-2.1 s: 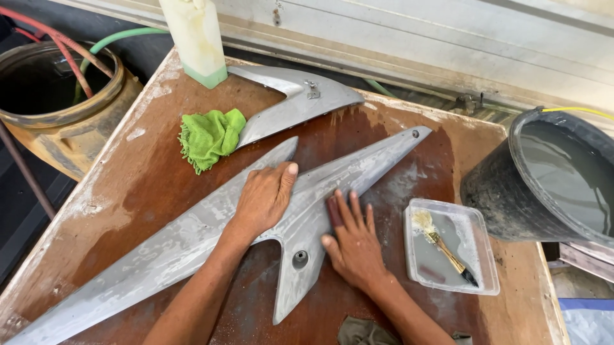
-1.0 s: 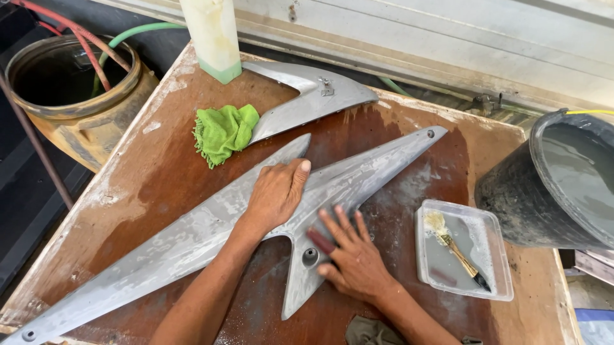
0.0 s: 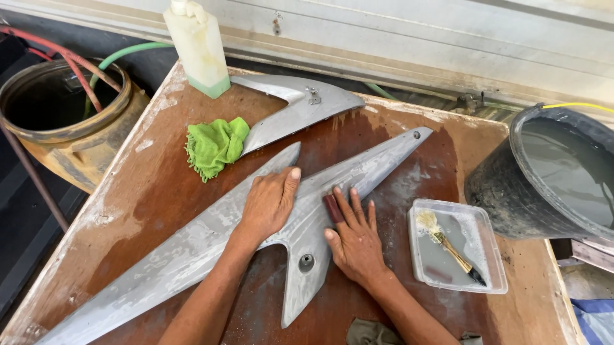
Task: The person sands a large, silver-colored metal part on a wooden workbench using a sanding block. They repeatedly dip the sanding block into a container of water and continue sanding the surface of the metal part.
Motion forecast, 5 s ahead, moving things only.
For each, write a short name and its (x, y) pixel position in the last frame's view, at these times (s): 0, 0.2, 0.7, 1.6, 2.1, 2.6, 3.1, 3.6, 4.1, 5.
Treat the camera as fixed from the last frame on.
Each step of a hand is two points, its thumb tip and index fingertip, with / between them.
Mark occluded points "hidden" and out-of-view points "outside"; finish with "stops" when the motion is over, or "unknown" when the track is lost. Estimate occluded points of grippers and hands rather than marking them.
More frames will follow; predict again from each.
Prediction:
dark red sanding block: (332, 209) (311, 225) (299, 224) (285, 204) (295, 194) (302, 188) (304, 188) (311, 181) (320, 181) (325, 185)
left hand: (293, 171)/(297, 183) (296, 172)/(294, 188) (284, 165)/(295, 167) (231, 156)/(268, 153) (227, 161)/(268, 160) (241, 156)/(273, 159) (241, 156)/(273, 158) (245, 157)/(276, 159) (256, 159)/(282, 163) (282, 162)/(300, 168)
right hand: (327, 232)/(327, 199) (313, 252)/(306, 214) (298, 249)/(312, 243) (277, 222)/(290, 218) (286, 211)/(295, 214) (291, 205)/(302, 210) (294, 205)/(304, 209) (298, 198)/(309, 204) (298, 203)/(308, 207) (316, 203)/(324, 206)

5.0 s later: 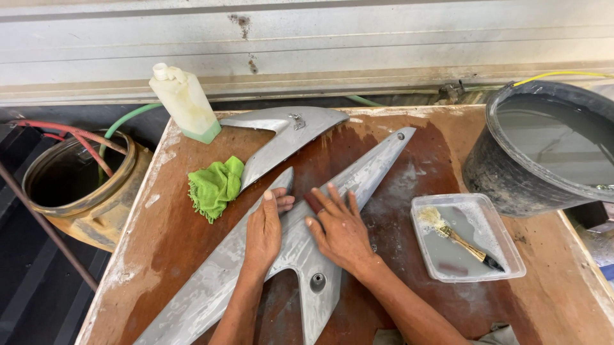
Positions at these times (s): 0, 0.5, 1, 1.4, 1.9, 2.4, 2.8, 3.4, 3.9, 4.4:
dark red sanding block: (314, 202) (310, 211) (317, 204) (303, 219) (305, 216) (299, 223) (305, 219) (306, 219) (283, 250) (291, 235)
left hand: (265, 193)/(286, 193) (274, 194)/(293, 193) (267, 194)/(287, 192) (260, 195)/(283, 195) (252, 197)/(279, 196) (251, 197)/(279, 195) (252, 198)/(280, 196) (254, 198)/(283, 197) (243, 198)/(276, 196) (243, 198)/(277, 196)
right hand: (308, 222)/(319, 222) (307, 226)/(314, 222) (313, 218)/(320, 220) (301, 235)/(309, 233) (302, 232)/(306, 227) (295, 244)/(304, 242) (302, 237)/(308, 236) (300, 241)/(312, 248) (280, 266)/(286, 252) (289, 255)/(298, 252)

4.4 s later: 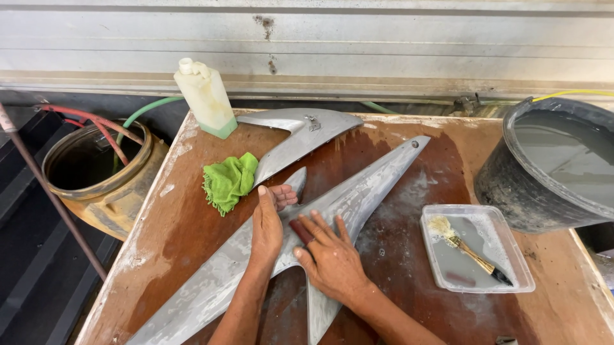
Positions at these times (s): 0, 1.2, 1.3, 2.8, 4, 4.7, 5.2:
dark red sanding block: (301, 231) (317, 211) (317, 211) (315, 210) (315, 211) (307, 215) (316, 209)
left hand: (259, 190)/(291, 193) (290, 202)/(292, 194) (289, 207)/(288, 196) (285, 237)/(281, 222) stops
right hand: (298, 249)/(306, 248) (310, 231)/(320, 227) (311, 231)/(320, 224) (309, 227)/(319, 234) (307, 227)/(317, 229) (305, 230)/(306, 222) (311, 225)/(318, 226)

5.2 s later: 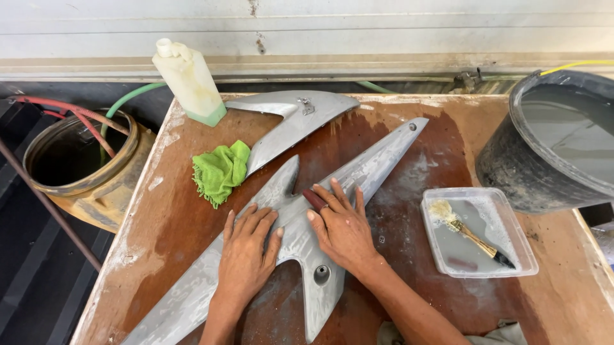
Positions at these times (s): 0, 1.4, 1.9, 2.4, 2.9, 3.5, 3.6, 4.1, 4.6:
dark red sanding block: (314, 200) (304, 211) (296, 219) (299, 215) (305, 211) (293, 226) (293, 226) (303, 216) (317, 200)
right hand: (308, 218)/(316, 218) (300, 229)/(302, 216) (292, 236)/(292, 215) (295, 233)/(298, 217) (302, 230)/(305, 221) (293, 245)/(294, 227) (294, 243)/(292, 224) (300, 232)/(301, 219) (313, 217)/(318, 222)

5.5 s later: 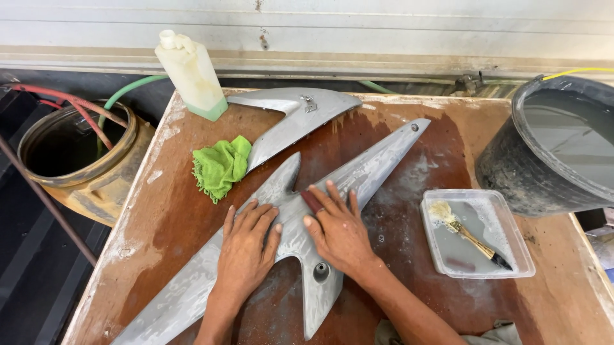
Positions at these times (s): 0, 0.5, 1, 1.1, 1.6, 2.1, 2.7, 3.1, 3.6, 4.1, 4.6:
dark red sanding block: (312, 201) (305, 206) (319, 193) (325, 187) (313, 194) (303, 200) (332, 180) (319, 193) (313, 217) (306, 225) (298, 238)
right hand: (308, 220)/(312, 219) (304, 222)/(311, 221) (315, 209)/(324, 213) (318, 205)/(325, 199) (307, 212)/(316, 213) (301, 215)/(313, 220) (323, 198)/(332, 205) (313, 216)/(319, 207) (307, 243)/(313, 231) (305, 252)/(305, 233) (300, 260)/(295, 232)

